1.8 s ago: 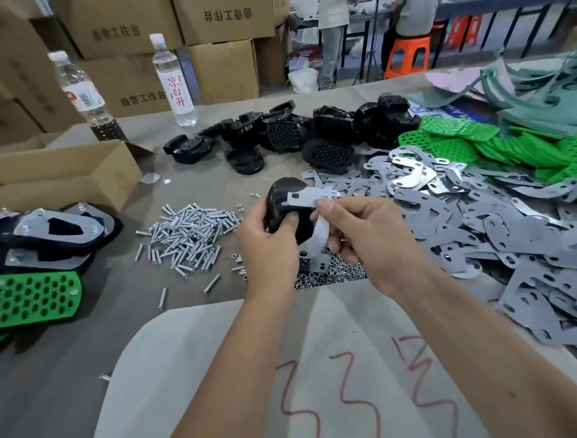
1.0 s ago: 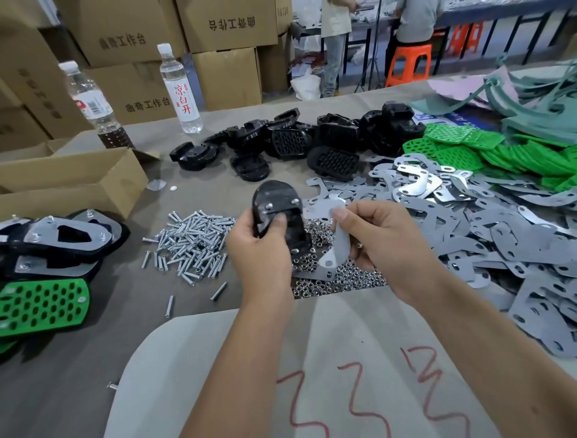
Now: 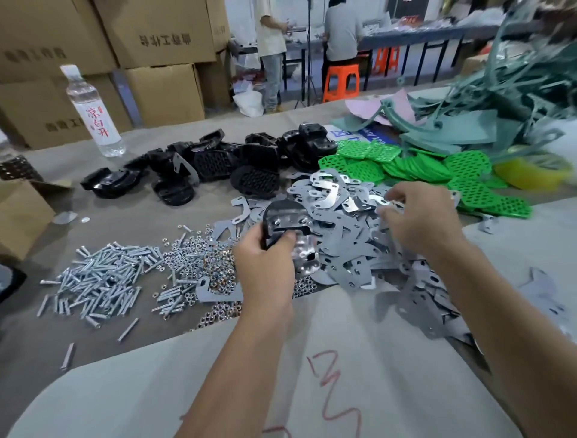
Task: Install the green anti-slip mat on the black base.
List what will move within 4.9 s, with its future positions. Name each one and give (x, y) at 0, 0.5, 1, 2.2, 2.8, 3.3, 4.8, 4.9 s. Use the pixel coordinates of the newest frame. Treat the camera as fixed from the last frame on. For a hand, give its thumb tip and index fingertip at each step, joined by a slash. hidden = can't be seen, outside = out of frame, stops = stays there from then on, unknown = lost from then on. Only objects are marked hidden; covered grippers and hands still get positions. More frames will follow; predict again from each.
black plastic base: (290, 237) (274, 234) (214, 246) (218, 251) (217, 255) (223, 256) (267, 219) (267, 218)
curved metal plate: hidden hidden (242, 241) (239, 258) (232, 258) (240, 254) (278, 223) (278, 222)
curved metal plate: (216, 294) (216, 294) (216, 294) (216, 294) (216, 294) hidden (232, 294) (231, 293)
left hand: (291, 236)/(296, 219) (275, 233)/(277, 219) (217, 251)/(225, 234) (219, 253)/(227, 238) (215, 252)/(219, 241) (229, 263)/(228, 243) (244, 302)/(228, 298) (245, 303)/(228, 299)
right hand: (375, 206)/(385, 198) (313, 193)/(340, 184) (242, 224)/(242, 220) (233, 239)/(252, 234) (223, 252)/(234, 271) (233, 245)/(240, 262) (277, 215)/(277, 209) (276, 214)/(276, 210)

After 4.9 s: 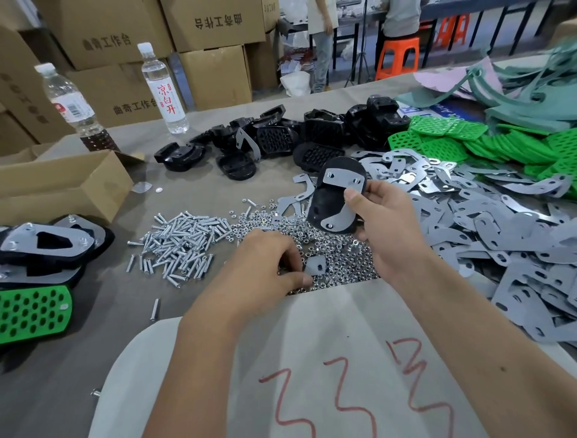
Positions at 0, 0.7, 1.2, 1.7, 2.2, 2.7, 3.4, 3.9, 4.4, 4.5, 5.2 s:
black plastic base: (336, 194) (303, 222) (305, 221) (307, 218) (306, 219) (303, 218) (294, 223) (278, 227) (270, 227) (274, 222) (276, 237)
curved metal plate: (348, 199) (317, 228) (318, 228) (322, 224) (320, 223) (319, 222) (311, 228) (295, 229) (287, 230) (286, 224) (290, 241)
curved metal plate: (314, 266) (283, 229) (283, 230) (282, 228) (287, 224) (285, 223) (278, 235) (266, 239) (254, 239) (252, 233) (260, 244)
left hand: (312, 279)/(297, 274) (288, 221)/(283, 213) (288, 219)/(279, 222) (288, 214)/(283, 233) (295, 216)/(284, 230) (295, 214)/(290, 209) (294, 218)/(285, 213) (282, 218)/(278, 209) (276, 216)/(273, 207) (276, 213)/(280, 202) (284, 223)/(281, 215)
right hand: (348, 190)/(347, 187) (311, 219)/(311, 207) (313, 215)/(313, 206) (316, 210)/(317, 202) (312, 211)/(316, 207) (312, 205)/(312, 204) (305, 216)/(300, 205) (314, 210)/(313, 216) (311, 241)/(322, 241) (311, 241)/(320, 240) (308, 218)/(304, 212)

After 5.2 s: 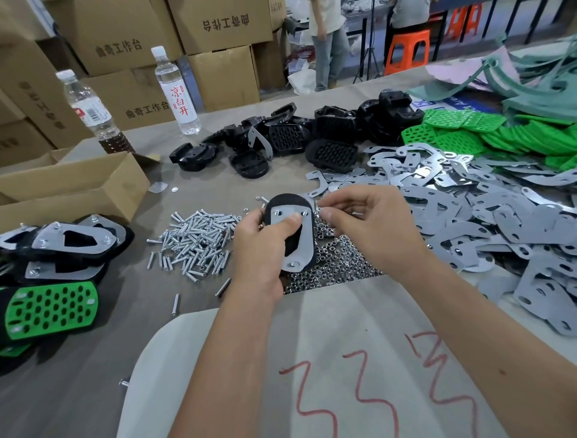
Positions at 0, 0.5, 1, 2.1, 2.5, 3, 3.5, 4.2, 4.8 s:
black plastic base: (291, 233) (296, 237) (299, 239) (304, 237) (308, 235) (293, 233) (292, 233) (290, 250) (302, 236)
curved metal plate: (306, 237) (310, 243) (312, 246) (319, 241) (323, 240) (310, 234) (308, 233) (305, 255) (318, 256)
curved metal plate: (279, 238) (285, 242) (286, 246) (291, 246) (294, 244) (281, 241) (279, 241) (280, 262) (299, 247)
small steel nut: (317, 210) (310, 219) (311, 222) (310, 219) (311, 213) (302, 209) (300, 210) (301, 228) (299, 222)
left hand: (299, 219)/(296, 211) (308, 223)/(303, 214) (310, 226)/(307, 218) (304, 224)/(306, 221) (306, 222)/(309, 219) (295, 222)/(298, 218) (292, 220)/(292, 220) (305, 229)/(295, 234) (310, 222)/(303, 224)
right hand: (324, 213)/(320, 207) (314, 223)/(314, 218) (317, 225)/(315, 222) (312, 217)/(322, 215) (312, 211)/(321, 215) (339, 180)/(335, 229) (341, 183)/(319, 180) (308, 227)/(309, 231) (316, 209)/(321, 218)

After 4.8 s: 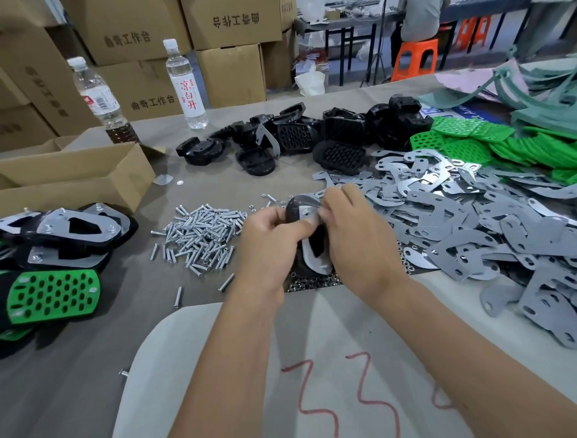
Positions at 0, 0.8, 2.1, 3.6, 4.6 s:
black plastic base: (309, 235) (290, 232) (313, 252) stops
curved metal plate: (324, 256) (306, 234) (329, 257) stops
curved metal plate: (306, 246) (281, 239) (295, 256) stops
left hand: (318, 222)/(310, 223) (293, 222)/(287, 219) (311, 234)/(306, 229) (313, 235)/(309, 232) (314, 235)/(315, 233)
right hand: (325, 209)/(329, 218) (337, 217)/(339, 224) (317, 229)/(318, 222) (320, 229)/(325, 224) (325, 232)/(327, 225)

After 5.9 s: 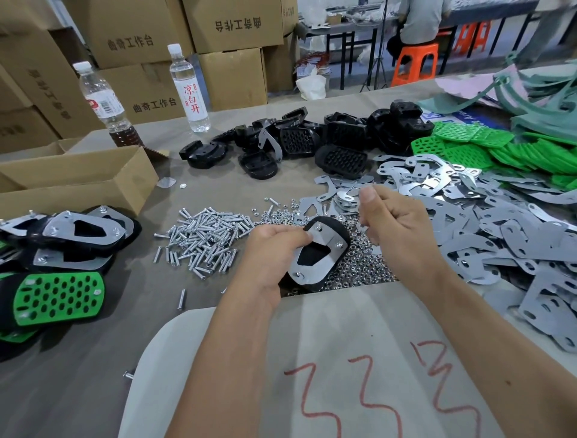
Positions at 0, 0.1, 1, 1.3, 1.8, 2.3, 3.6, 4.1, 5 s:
black plastic base: (316, 253) (317, 247) (330, 223) (336, 230) (334, 235) (342, 241) (351, 245) (360, 245) (290, 206)
curved metal plate: (331, 257) (330, 251) (340, 224) (347, 225) (343, 232) (353, 232) (364, 247) (375, 250) (306, 201)
curved metal plate: (298, 252) (297, 247) (321, 218) (323, 220) (324, 236) (327, 246) (338, 253) (344, 249) (279, 210)
small steel nut: (340, 244) (338, 234) (333, 211) (339, 206) (332, 215) (340, 214) hidden hidden (290, 180)
small steel nut: (319, 228) (315, 222) hidden hidden hidden hidden hidden hidden (269, 195)
left hand: (310, 241)/(314, 241) (307, 235)/(313, 233) (306, 205)/(299, 233) (310, 206)/(304, 222) (306, 210)/(298, 235) (318, 213)/(307, 228) (324, 219)/(313, 243) (328, 222)/(318, 238) (305, 220)/(287, 217)
right hand: (362, 187)/(371, 236) (357, 189)/(352, 225) (319, 220)/(335, 221) (321, 221)/(330, 222) (321, 225)/(340, 233) (326, 231)/(335, 234) (336, 230)/(359, 242) (347, 231)/(363, 241) (339, 248)/(345, 250)

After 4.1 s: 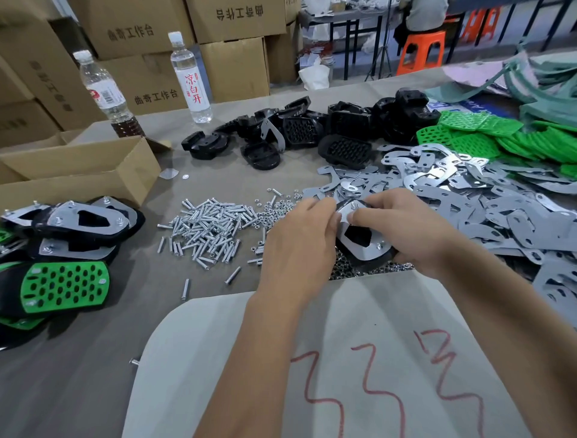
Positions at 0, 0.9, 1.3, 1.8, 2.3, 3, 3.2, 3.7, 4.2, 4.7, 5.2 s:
black plastic base: (364, 235) (293, 195) (306, 198) (303, 196) (298, 203) (283, 197) (286, 198) (293, 206) (294, 214) (302, 206) (294, 210)
curved metal plate: (379, 239) (310, 191) (322, 193) (320, 189) (314, 192) (297, 184) (302, 186) (308, 197) (306, 203) (317, 197) (305, 208)
curved metal plate: (347, 239) (282, 200) (297, 199) (294, 197) (287, 203) (273, 200) (276, 200) (287, 203) (291, 209) (301, 201) (278, 200)
small steel nut: hidden (293, 170) (313, 175) (307, 169) (295, 178) (271, 175) (276, 173) (295, 185) (300, 195) (305, 184) hidden
small steel nut: hidden (272, 185) (291, 183) (286, 182) (277, 195) (262, 197) (266, 196) (277, 194) (284, 198) (293, 190) hidden
small steel nut: hidden hidden (338, 210) (323, 215) (326, 212) (313, 200) (316, 202) (321, 220) hidden hidden hidden
left hand: (331, 211)/(322, 227) (309, 210)/(291, 207) (318, 214)/(300, 212) (318, 208)/(299, 215) (315, 217)/(308, 196) (306, 207)/(290, 191) (307, 209)/(291, 193) (309, 215)/(298, 198) (307, 222)/(302, 211) (319, 206)/(305, 199) (293, 184)/(294, 200)
right hand: (351, 221)/(367, 231) (342, 238)/(349, 240) (337, 215)/(337, 209) (322, 221)/(326, 213) (331, 215)/(325, 207) (349, 186)/(354, 226) (338, 187)/(326, 218) (327, 215)/(331, 217) (321, 229)/(323, 231) (334, 207)/(340, 219) (313, 225)/(317, 209)

